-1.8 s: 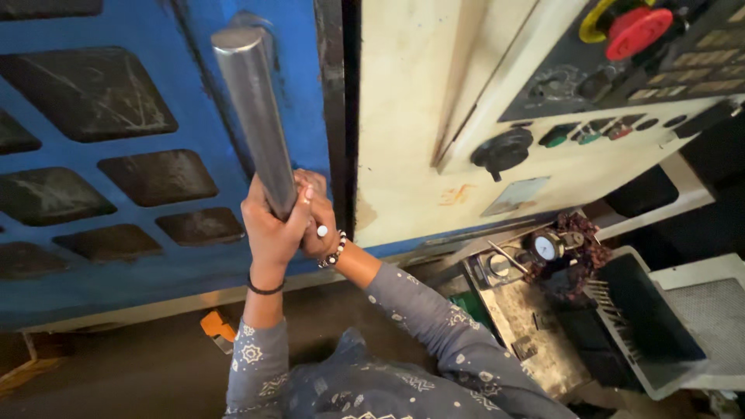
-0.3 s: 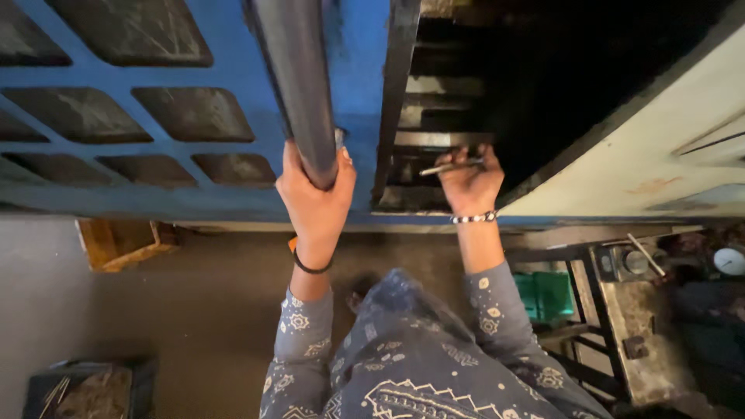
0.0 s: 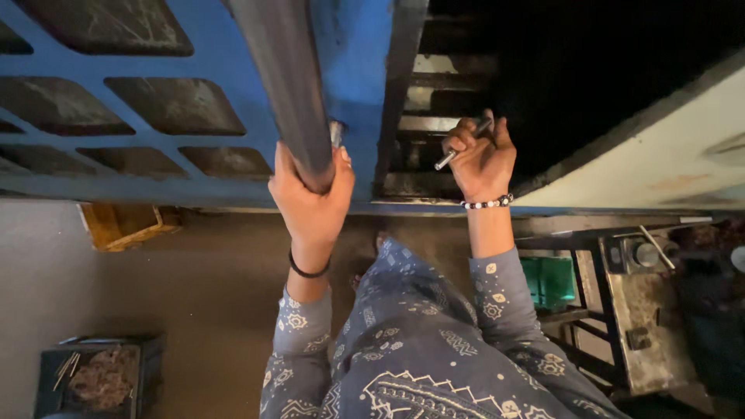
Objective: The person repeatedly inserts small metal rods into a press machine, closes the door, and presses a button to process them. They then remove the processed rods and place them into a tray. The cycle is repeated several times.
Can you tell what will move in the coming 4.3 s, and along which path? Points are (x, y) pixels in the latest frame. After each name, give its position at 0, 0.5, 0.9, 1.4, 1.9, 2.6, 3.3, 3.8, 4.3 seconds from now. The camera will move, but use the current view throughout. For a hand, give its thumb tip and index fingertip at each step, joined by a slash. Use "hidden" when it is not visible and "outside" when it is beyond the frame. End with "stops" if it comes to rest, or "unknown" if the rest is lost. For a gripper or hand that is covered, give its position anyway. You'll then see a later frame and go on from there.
blue sliding machine door with steel handle: (204, 105) (185, 68) (188, 52) (200, 54) (198, 74) (186, 90) (202, 91) (181, 90) (141, 74)
small steel rod: (463, 142) (431, 113) (414, 125) (438, 131) hidden hidden (367, 30) (371, 36) hidden
left hand: (342, 149)/(320, 141) (345, 156)/(315, 137) (345, 160)/(327, 147) (315, 168)/(307, 164) (286, 169)/(272, 171) (276, 181)/(264, 179) (286, 171)/(278, 170) (280, 185)/(271, 184) (289, 195)/(278, 197)
right hand: (504, 118)/(491, 114) (463, 68)/(447, 67) (449, 60)/(434, 55) (460, 79)/(450, 84) (377, 8)/(357, 27) outside outside outside (338, 70)/(366, 34)

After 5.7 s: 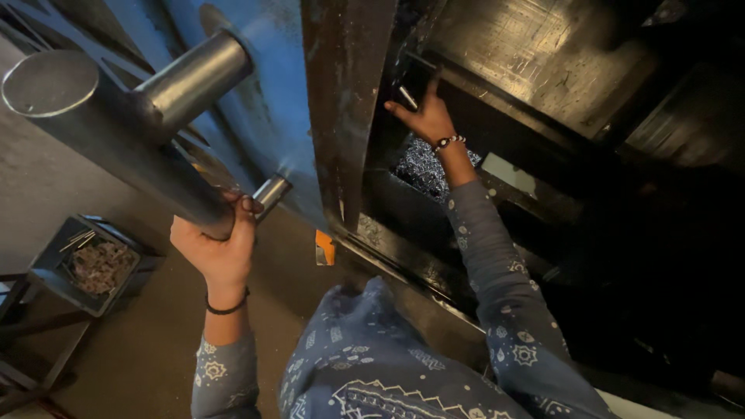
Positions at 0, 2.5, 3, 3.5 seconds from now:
blue sliding machine door with steel handle: (209, 99) hidden (390, 242) (390, 242)
small steel rod: (407, 97) outside outside hidden
right hand: (385, 105)/(446, 63) outside outside (280, 403)/(279, 385)

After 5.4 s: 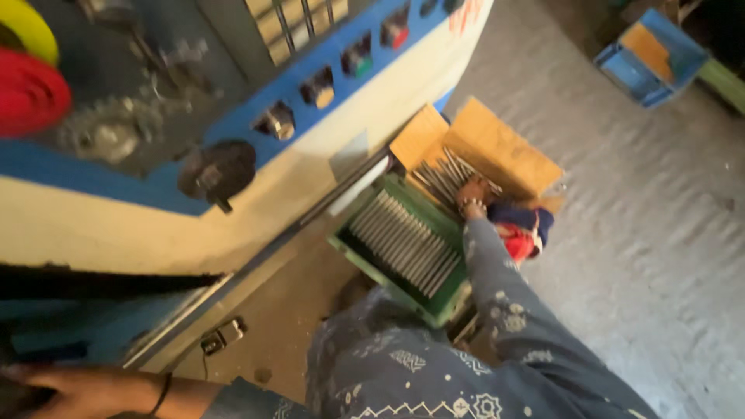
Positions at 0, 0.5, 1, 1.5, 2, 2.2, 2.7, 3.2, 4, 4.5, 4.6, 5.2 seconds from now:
blue sliding machine door with chipped paint: (76, 338) outside outside outside outside outside outside outside outside outside outside outside
small steel rod: hidden hidden (400, 196) (196, 265) (60, 255) (4, 265) hidden hidden hidden hidden hidden hidden
right hand: (456, 176)/(469, 163) (465, 171)/(475, 159) (417, 199)/(419, 178) (193, 272)/(185, 220) (43, 234)/(24, 221) outside outside outside outside outside outside outside

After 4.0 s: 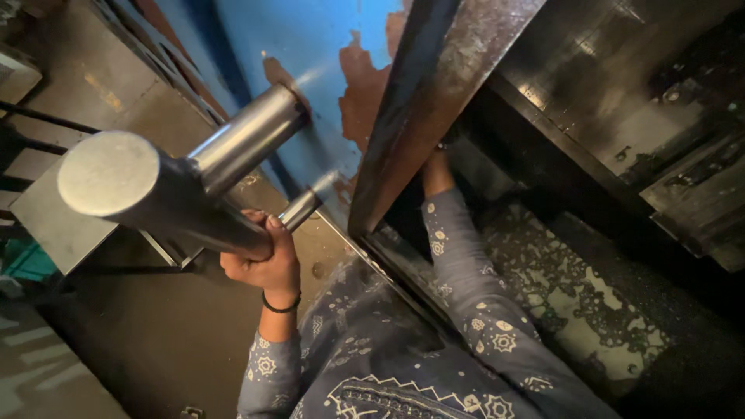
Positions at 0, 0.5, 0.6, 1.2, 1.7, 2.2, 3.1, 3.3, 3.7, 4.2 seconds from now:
blue sliding machine door with chipped paint: (268, 93) (252, 81) (256, 84) (272, 144) hidden hidden outside stops
small steel rod: hidden hidden hidden (408, 245) outside outside outside outside outside outside
left hand: (272, 216)/(259, 220) (269, 218)/(261, 220) (270, 217)/(263, 220) (270, 182)/(262, 176) unknown
right hand: (416, 91)/(409, 90) (412, 95)/(404, 98) (415, 91)/(407, 95) (407, 247)/(398, 238) outside outside outside outside outside outside

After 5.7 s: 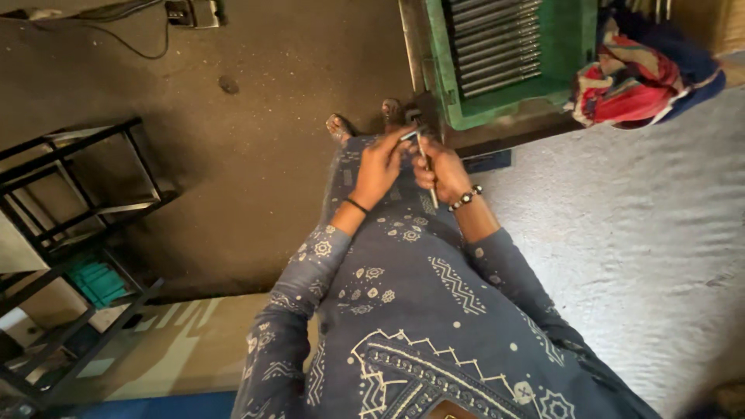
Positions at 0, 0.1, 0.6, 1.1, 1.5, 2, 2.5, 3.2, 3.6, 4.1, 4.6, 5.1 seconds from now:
small steel rod: (427, 171) (446, 163) (431, 166) (466, 154) (515, 52) (500, 34) hidden hidden hidden hidden hidden hidden
small flat metal gauge: (409, 136) (398, 126) (415, 128) (407, 131) (455, 148) (403, 130) hidden hidden hidden hidden hidden hidden
left hand: (402, 140)/(410, 119) (394, 137)/(399, 116) (403, 138)/(416, 113) (399, 141)/(408, 121) (457, 150)/(472, 142) (397, 147)/(409, 133) (194, 234)/(196, 228) (79, 317)/(75, 312) (56, 349)/(51, 346) outside outside outside
right hand: (423, 124)/(410, 137) (437, 119)/(424, 134) (420, 122)/(408, 141) (467, 118)/(459, 126) outside/(533, 3) outside (224, 150)/(218, 125) (40, 310)/(25, 310) (18, 354)/(16, 353) outside outside outside

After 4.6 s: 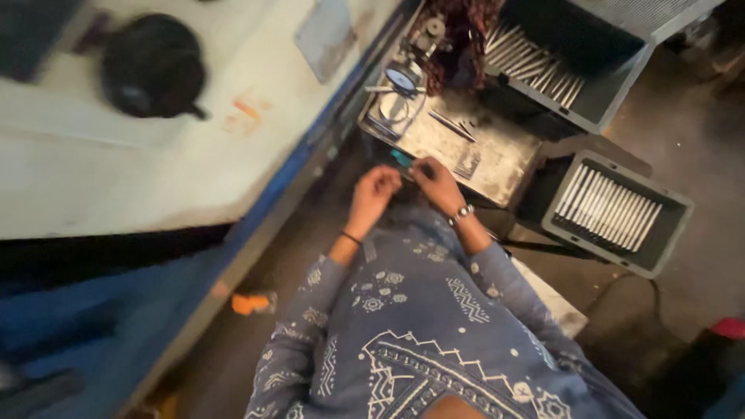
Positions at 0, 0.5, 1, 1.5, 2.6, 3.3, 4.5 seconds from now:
small steel rod: (451, 126) (451, 136) (495, 148) (485, 180) (507, 178) (504, 153) (503, 153)
dark metal snap gauge: (468, 162) (471, 169) (474, 177) (475, 165) (461, 173) (470, 177) (470, 177)
notched metal snap gauge: (468, 126) (468, 126) (468, 126) (468, 126) (468, 126) (487, 146) (457, 153)
left hand: (400, 175)/(403, 171) (432, 174)/(431, 166) (478, 187)/(493, 167) (484, 156)/(490, 144) (472, 178)/(483, 159) (480, 147)/(484, 136) (463, 142)/(455, 135)
right hand: (405, 162)/(407, 157) (451, 132)/(453, 121) (487, 130)/(485, 136) (486, 156)/(473, 172) (507, 158)/(500, 177) (498, 131)/(498, 133) (493, 143)/(480, 150)

